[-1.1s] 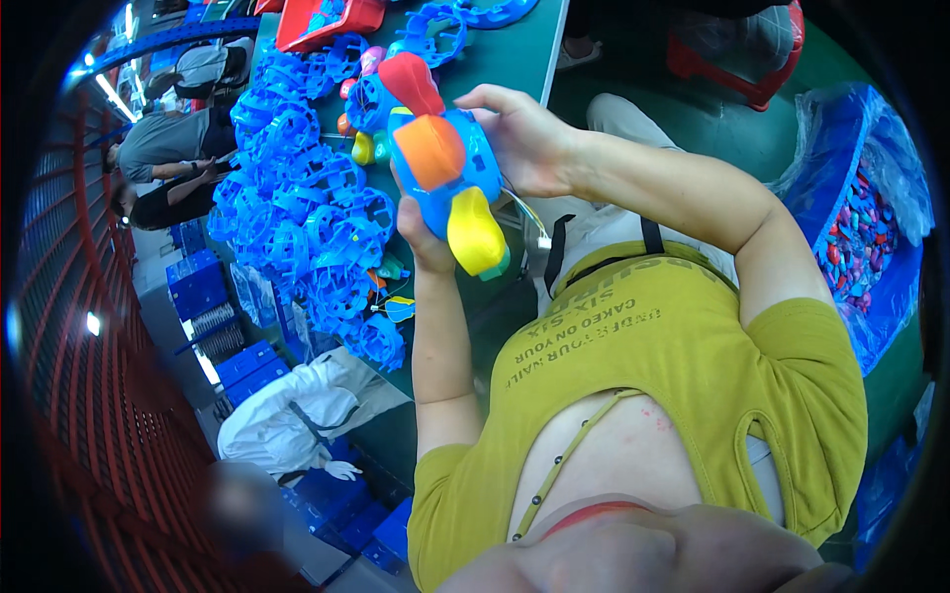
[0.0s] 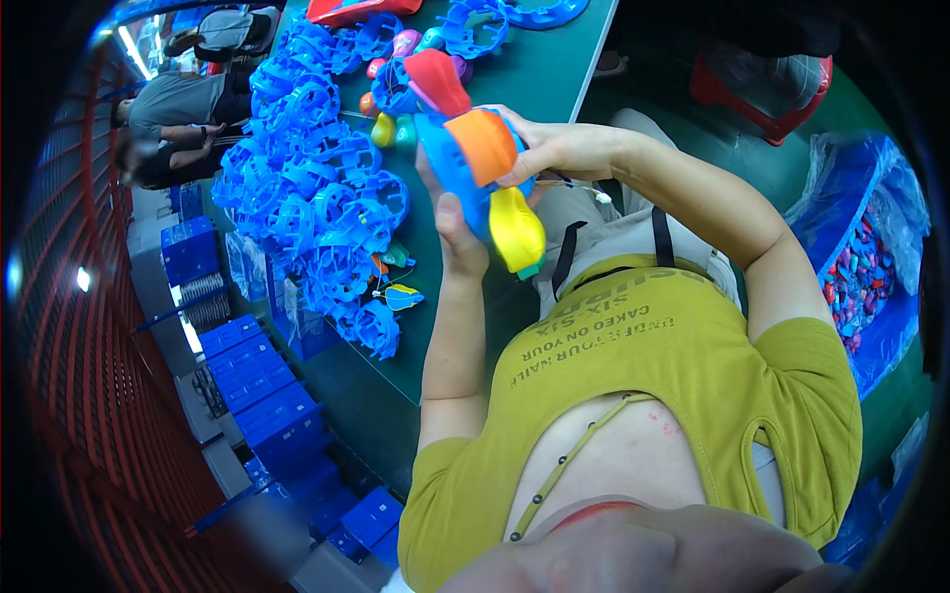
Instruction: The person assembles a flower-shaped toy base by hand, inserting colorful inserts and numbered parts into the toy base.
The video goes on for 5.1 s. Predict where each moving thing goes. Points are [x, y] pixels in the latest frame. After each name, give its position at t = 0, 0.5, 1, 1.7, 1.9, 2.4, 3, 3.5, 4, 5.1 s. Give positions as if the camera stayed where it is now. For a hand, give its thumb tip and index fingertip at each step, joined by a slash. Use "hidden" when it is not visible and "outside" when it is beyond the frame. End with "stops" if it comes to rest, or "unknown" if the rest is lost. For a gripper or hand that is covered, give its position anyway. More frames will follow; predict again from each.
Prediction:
blue flower-shaped toy base with colorful petals: [472, 163] [487, 169] [483, 178] [489, 172] [492, 179] [472, 187] [518, 187] [508, 161] [491, 147] [493, 140]
left hand: [429, 198]/[458, 139] [467, 220]/[446, 139] [453, 219]/[481, 161] [458, 213]/[432, 133] [466, 213]/[449, 148] [436, 212]/[415, 140] [484, 230]/[444, 140] [483, 169]/[450, 103] [474, 113]/[439, 56] [522, 149]/[493, 82]
right hand: [490, 186]/[470, 129] [506, 194]/[478, 135] [488, 203]/[476, 140] [502, 192]/[472, 109] [499, 205]/[474, 119] [519, 139]/[455, 125] [511, 134]/[494, 131] [516, 111]/[486, 126] [500, 96]/[468, 108] [513, 75]/[455, 90]

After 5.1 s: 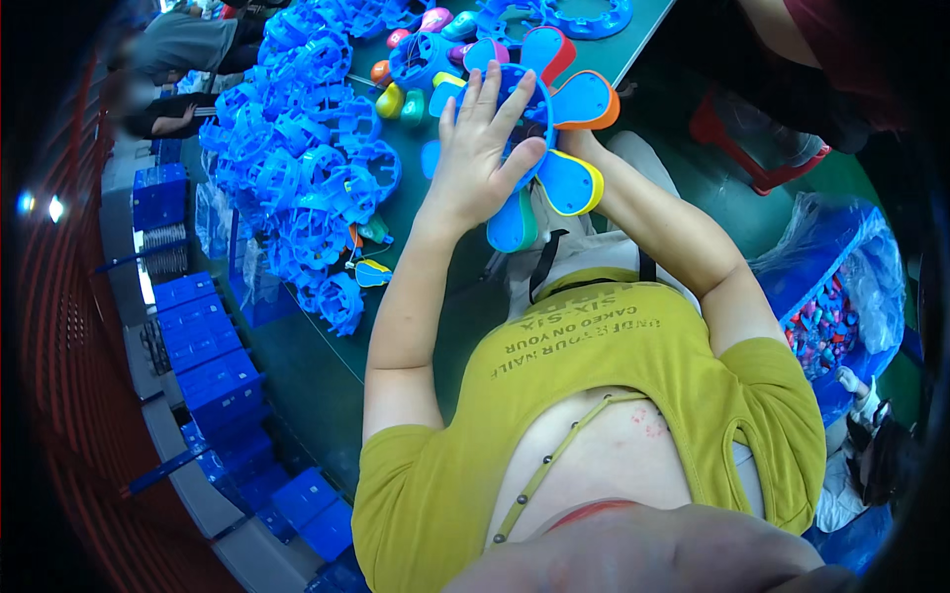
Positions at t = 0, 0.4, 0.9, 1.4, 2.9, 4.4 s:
blue flower-shaped toy base with colorful petals: [512, 130] [530, 116] [501, 114] [483, 119] [433, 116] [405, 60]
left hand: [544, 145]/[528, 75] [439, 89]/[447, 48] [554, 119]/[475, 50] [387, 172]/[382, 156] [411, 160]/[406, 132] [453, 81]/[383, 54]
right hand: [547, 74]/[484, 74] [542, 80]/[488, 70] [533, 72]/[483, 65] [514, 59]/[473, 79] [463, 166]/[400, 101] outside/[464, 15]

